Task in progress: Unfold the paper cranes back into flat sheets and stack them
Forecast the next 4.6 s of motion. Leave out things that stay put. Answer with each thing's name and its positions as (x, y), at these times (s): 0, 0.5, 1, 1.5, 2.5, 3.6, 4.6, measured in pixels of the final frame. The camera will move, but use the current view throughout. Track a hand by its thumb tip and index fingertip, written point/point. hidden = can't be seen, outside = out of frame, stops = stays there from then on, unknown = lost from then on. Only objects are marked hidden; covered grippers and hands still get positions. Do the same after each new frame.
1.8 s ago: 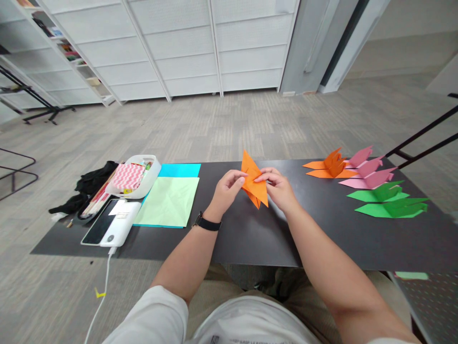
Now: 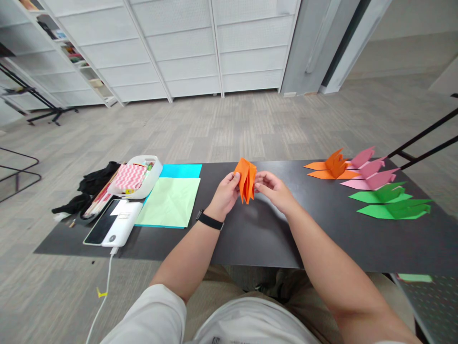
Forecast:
orange origami crane paper: (246, 179) (252, 162) (247, 171) (249, 171) (256, 175) (252, 181) (247, 179)
left hand: (240, 173)/(243, 176) (233, 169)/(235, 167) (229, 168)/(225, 165) (233, 174)/(235, 170) (234, 176)/(233, 170) (236, 175)/(238, 174) (227, 168)/(229, 170)
right hand: (254, 184)/(253, 179) (264, 175)/(265, 177) (265, 176)/(264, 178) (269, 172)/(268, 173) (279, 168)/(279, 165) (274, 171)/(277, 160) (262, 178)/(266, 174)

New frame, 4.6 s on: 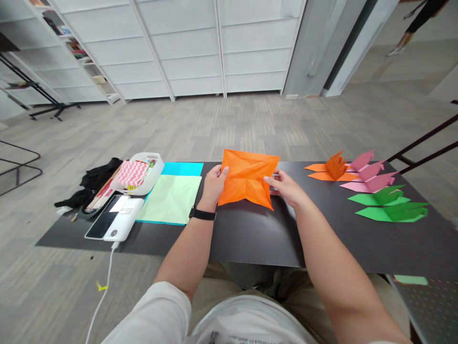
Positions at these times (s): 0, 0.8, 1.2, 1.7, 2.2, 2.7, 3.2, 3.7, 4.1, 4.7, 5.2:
orange origami crane paper: (248, 178) (250, 174) (256, 175) (255, 190) (255, 199) stops
left hand: (229, 167)/(231, 169) (225, 166)/(225, 167) (225, 172)/(231, 164) (232, 182)/(232, 176) (254, 199)/(255, 184) (254, 195)/(255, 183) (257, 197)/(255, 182) (232, 181)/(225, 170) (263, 212)/(261, 189) (263, 217)/(263, 190) (222, 211)/(224, 185)
right hand: (263, 177)/(267, 174) (277, 170)/(277, 175) (289, 165)/(282, 164) (272, 183)/(276, 178) (272, 188)/(277, 183) (255, 193)/(251, 181) (275, 183)/(278, 170) (261, 196)/(260, 182) (261, 196)/(259, 182) (268, 211)/(264, 192) (267, 210)/(264, 190)

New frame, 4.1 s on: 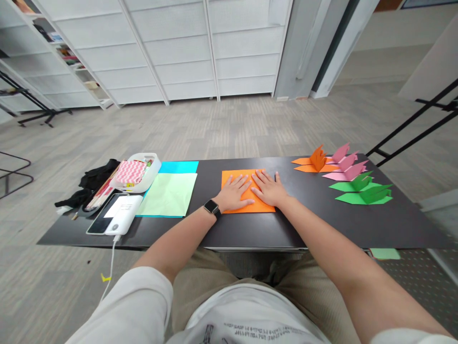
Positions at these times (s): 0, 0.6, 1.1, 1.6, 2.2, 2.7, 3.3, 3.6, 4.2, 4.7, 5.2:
orange origami crane paper: (248, 191) (245, 191) (246, 191) (245, 192) (246, 191) (251, 178) (164, 186) (172, 196) (171, 194) stops
left hand: (255, 202)/(253, 182) (255, 207)/(254, 183) (217, 202)/(218, 179) (221, 216)/(225, 191) (253, 214)/(250, 212) (232, 185)/(236, 179) (159, 209)/(158, 204) (157, 212)/(157, 209) (186, 199)/(177, 188) (186, 198)/(176, 187) (201, 183)/(197, 170)
right hand: (253, 189)/(251, 176) (259, 201)/(256, 184) (258, 201)/(256, 184) (258, 200)/(255, 184) (258, 200)/(255, 183) (286, 180)/(289, 164) (279, 181)/(280, 168) (276, 183)/(279, 169) (275, 182)/(276, 171) (275, 184)/(277, 171) (280, 183)/(277, 175)

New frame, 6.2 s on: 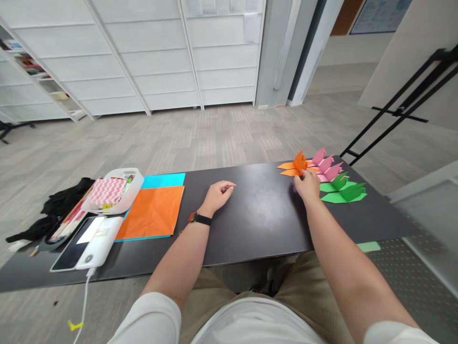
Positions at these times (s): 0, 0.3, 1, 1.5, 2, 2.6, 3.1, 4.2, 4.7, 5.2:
orange origami crane paper: (299, 167) (295, 172) (230, 186) (233, 187) (238, 192) (241, 192) (231, 182) (232, 178) (230, 181) (229, 183)
left hand: (231, 189)/(235, 187) (230, 186)/(234, 185) (227, 182)/(225, 181) (232, 185)/(230, 185) (236, 191)/(235, 191) (237, 191)/(235, 189) (228, 182)/(226, 179) (234, 186)/(231, 184) stops
right hand: (296, 176)/(299, 170) (299, 175)/(296, 171) (238, 181)/(233, 183) (241, 176)/(240, 171) (245, 172)/(243, 171) (245, 172)/(245, 175) (234, 182)/(234, 181) (233, 187)/(236, 184) (235, 184)/(234, 180) (237, 183)/(236, 184)

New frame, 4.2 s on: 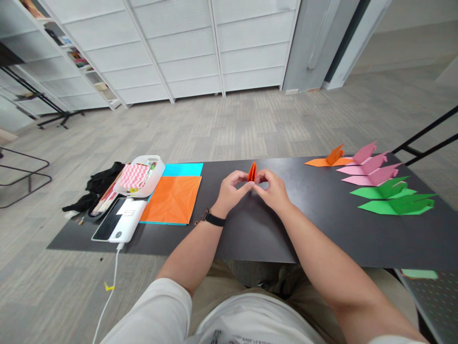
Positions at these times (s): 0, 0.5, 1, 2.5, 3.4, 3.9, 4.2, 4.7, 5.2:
left hand: (254, 183)/(251, 180) (251, 181)/(252, 179) (250, 181)/(250, 177) (247, 178)/(244, 176) (252, 183)/(251, 179) (252, 183)/(250, 177) (252, 183)/(250, 179) (248, 180)/(252, 178) (240, 178)/(246, 179)

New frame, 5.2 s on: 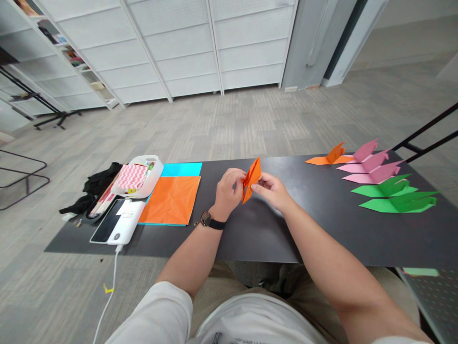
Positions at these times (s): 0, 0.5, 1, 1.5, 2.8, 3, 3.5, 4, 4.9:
orange origami crane paper: (252, 179) (253, 178) (255, 177) (262, 184) (266, 188) (267, 189) (260, 185) (256, 190) (254, 189)
left hand: (240, 178)/(245, 179) (237, 180)/(243, 179) (249, 181)/(244, 169) (250, 184)/(249, 177) (252, 188)/(252, 191) (251, 188)/(252, 190) (246, 184)/(251, 184) stops
right hand: (250, 187)/(250, 183) (251, 185)/(250, 181) (254, 182)/(251, 180) (255, 183)/(254, 182) (260, 182)/(259, 181) (261, 180)/(260, 182) (258, 181)/(256, 181) (254, 187)/(249, 183) (257, 185)/(251, 179)

